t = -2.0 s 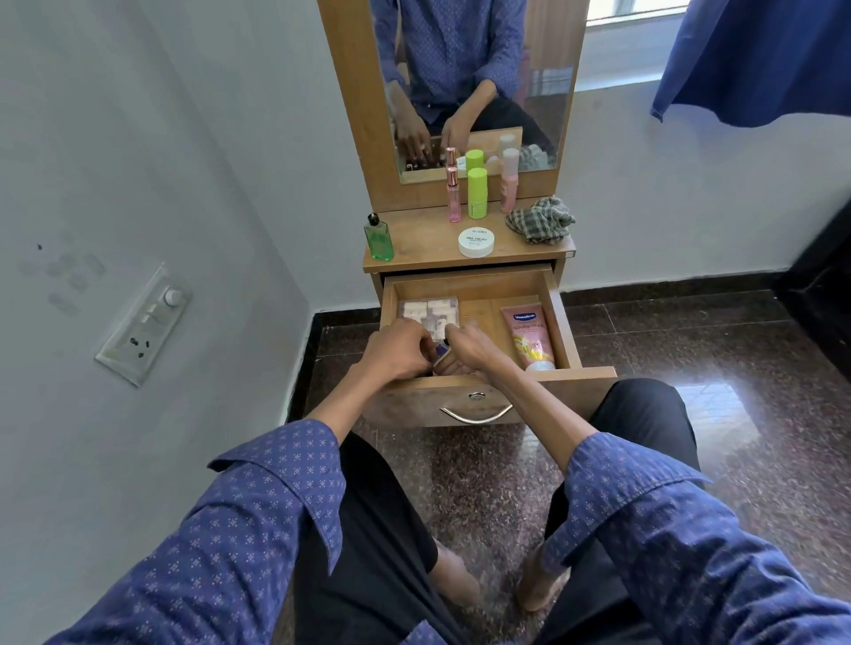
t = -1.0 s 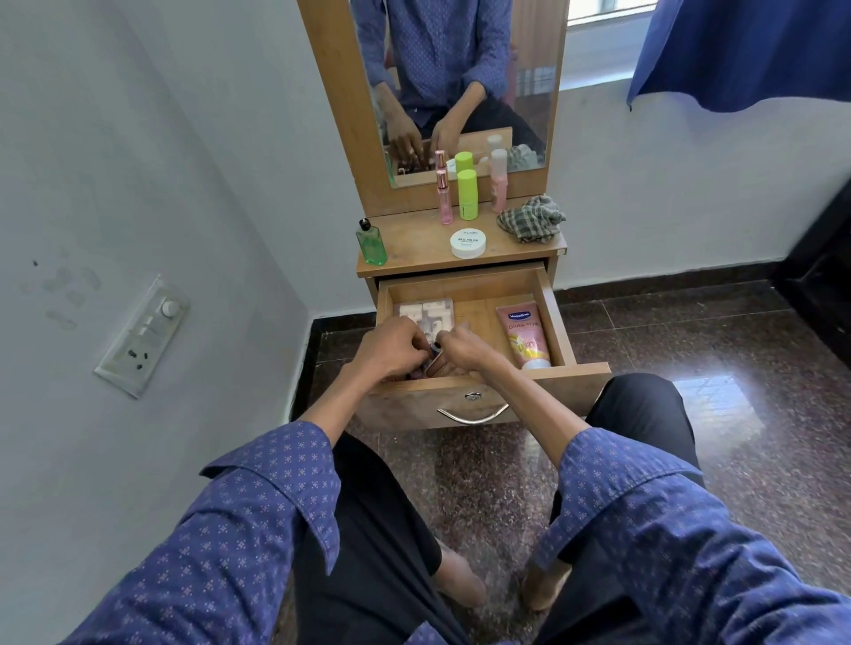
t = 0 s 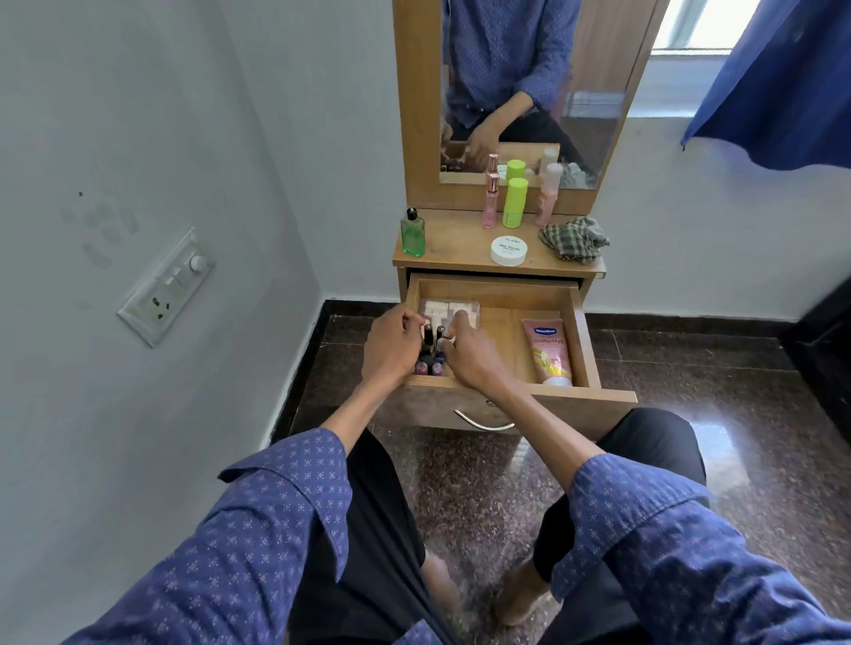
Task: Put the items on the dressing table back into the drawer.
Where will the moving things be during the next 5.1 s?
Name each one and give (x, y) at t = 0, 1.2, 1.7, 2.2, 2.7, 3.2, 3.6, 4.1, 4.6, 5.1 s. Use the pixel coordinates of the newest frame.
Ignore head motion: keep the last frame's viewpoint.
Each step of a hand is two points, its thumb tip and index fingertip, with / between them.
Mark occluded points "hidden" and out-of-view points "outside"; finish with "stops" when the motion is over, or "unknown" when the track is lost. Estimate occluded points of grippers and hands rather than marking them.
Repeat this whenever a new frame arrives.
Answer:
green glass bottle with black cap: (412, 234) (412, 234) (412, 234) (412, 234) (413, 235) (413, 232) (418, 233) (458, 333) (455, 356) (450, 359)
slim pink spray bottle with metallic cap: (491, 202) (491, 202) (491, 202) (491, 202) (491, 202) (485, 205) (479, 235) (487, 325) (486, 337) (476, 345)
left hand: (410, 319)/(426, 324) (433, 334)/(435, 342) (430, 332)/(433, 340) (426, 290)/(421, 289) (436, 242)/(397, 226) (438, 237)/(403, 228) (434, 238)/(416, 234) (471, 342)/(458, 326) (472, 374)/(461, 347) (458, 377)/(449, 358)
right hand: (447, 340)/(455, 331) (454, 333)/(452, 364) (452, 336)/(448, 364) (480, 295)/(474, 314) (506, 201)/(508, 195) (484, 192)/(486, 186) (486, 219)/(489, 209) (499, 302)/(501, 299) (495, 316)/(495, 313) (477, 324)/(482, 320)

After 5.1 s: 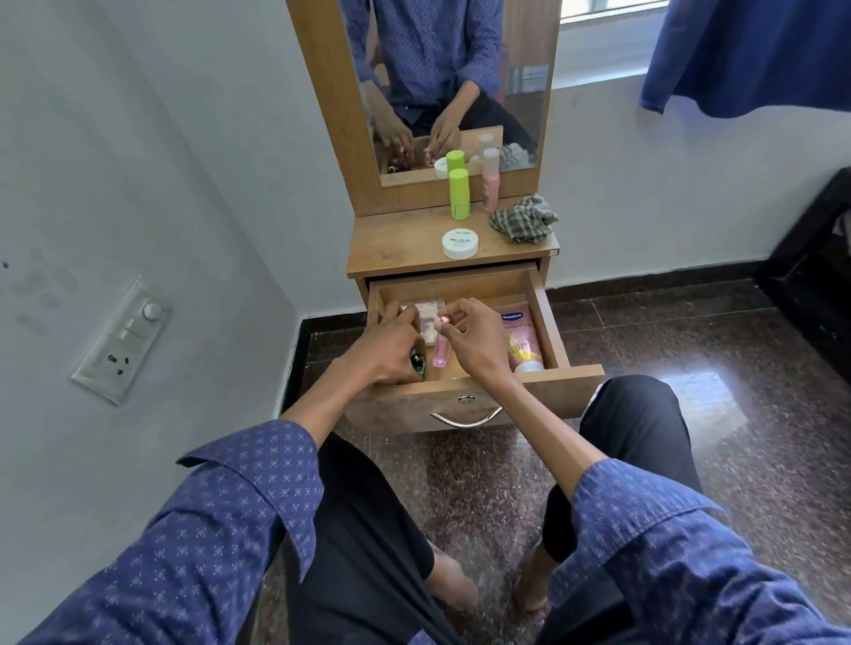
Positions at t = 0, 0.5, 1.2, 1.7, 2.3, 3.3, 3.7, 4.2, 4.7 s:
slim pink spray bottle with metallic cap: (441, 344) (438, 348) (418, 343) stops
left hand: (427, 379)/(416, 363) (420, 381)/(419, 360) (410, 326)/(413, 320) (422, 339)/(421, 327) (416, 335)/(415, 322) (403, 331)/(414, 324) (412, 313)/(408, 312) (449, 230)/(440, 224) (470, 192)/(450, 168)
right hand: (436, 324)/(441, 319) (433, 332)/(439, 324) (419, 338)/(417, 326) (431, 333)/(425, 347) (420, 342)/(420, 341) (438, 362)/(440, 371) (459, 327)/(454, 338) (497, 236)/(489, 243) (494, 181)/(488, 142)

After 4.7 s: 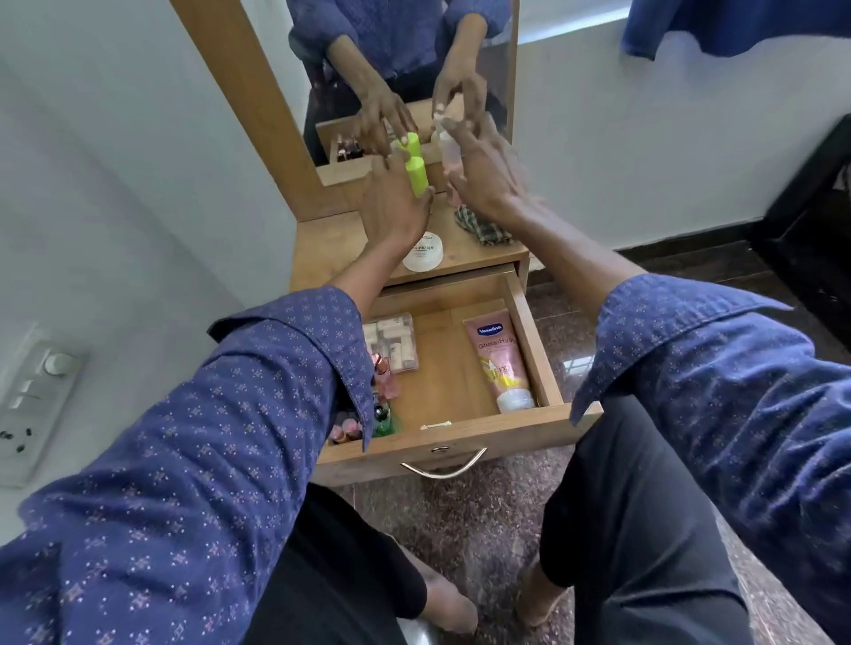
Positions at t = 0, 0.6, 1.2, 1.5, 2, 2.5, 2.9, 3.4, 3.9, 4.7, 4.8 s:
lime green bottle: (418, 178) (421, 170) (429, 349) (430, 348) (430, 353) (428, 368) (417, 392) stops
pink bottle with translucent white cap: (452, 166) (475, 177) (461, 337) (458, 344) (466, 348) (466, 353) (443, 353) (430, 361) (413, 351) (391, 371) (391, 371)
left hand: (428, 186)/(402, 157) (434, 180)/(405, 158) (434, 353)/(431, 332) (436, 350)/(429, 332) (422, 366)/(413, 321) (436, 365)/(438, 331) (429, 393)/(427, 355) (426, 391)/(415, 369) (426, 393)/(417, 370) (424, 394)/(408, 369) (426, 394)/(408, 369)
right hand: (455, 171)/(444, 121) (488, 167)/(499, 148) (478, 303)/(477, 291) (476, 306)/(470, 300) (470, 303)/(476, 306) (461, 304)/(482, 303) (427, 314)/(458, 293) (433, 366)/(446, 325) (423, 366)/(434, 331) (413, 279)/(416, 234) (408, 281)/(410, 235)

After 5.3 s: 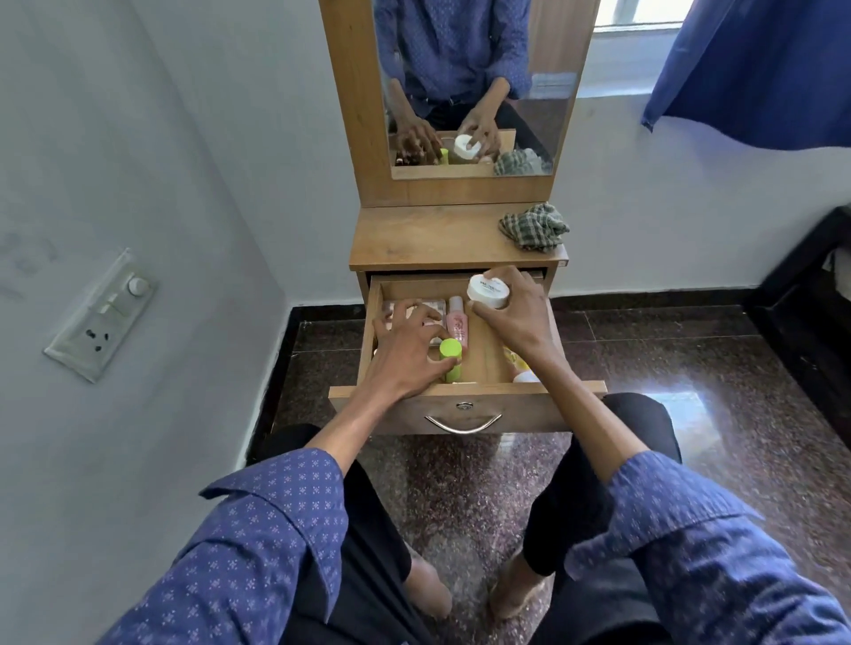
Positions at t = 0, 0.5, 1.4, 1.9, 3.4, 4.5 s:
lime green bottle: (451, 358) (493, 350) hidden hidden (439, 354) (431, 363)
round white cream jar: (488, 290) (510, 298) (444, 360) (441, 365) (460, 376) (458, 373)
left hand: (459, 357)/(445, 341) (501, 350)/(487, 327) (402, 326)/(405, 312) (406, 329)/(403, 315) (409, 326)/(408, 316) (431, 336)/(410, 319)
right hand: (472, 305)/(486, 282) (497, 301)/(510, 291) (455, 377)/(442, 345) (455, 372)/(444, 349) (432, 363)/(441, 336) (468, 381)/(474, 352)

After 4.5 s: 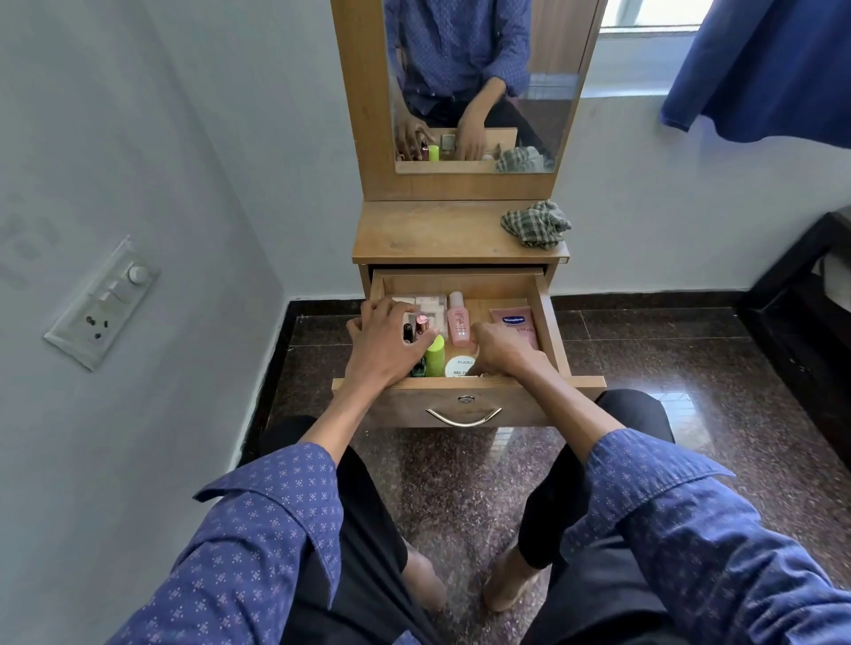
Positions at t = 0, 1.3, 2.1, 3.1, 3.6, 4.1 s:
round white cream jar: (460, 366) (461, 357) (463, 368) (468, 372) (506, 385) (506, 385)
left hand: (435, 328)/(414, 311) (438, 335)/(417, 315) (434, 330)/(417, 313) (440, 331)/(418, 309) (460, 396)/(440, 320) (455, 353)/(436, 302)
right hand: (470, 374)/(476, 345) (460, 377)/(469, 342) (473, 380)/(462, 356) (469, 373)/(482, 364) (492, 400)/(479, 355) (486, 355)/(492, 305)

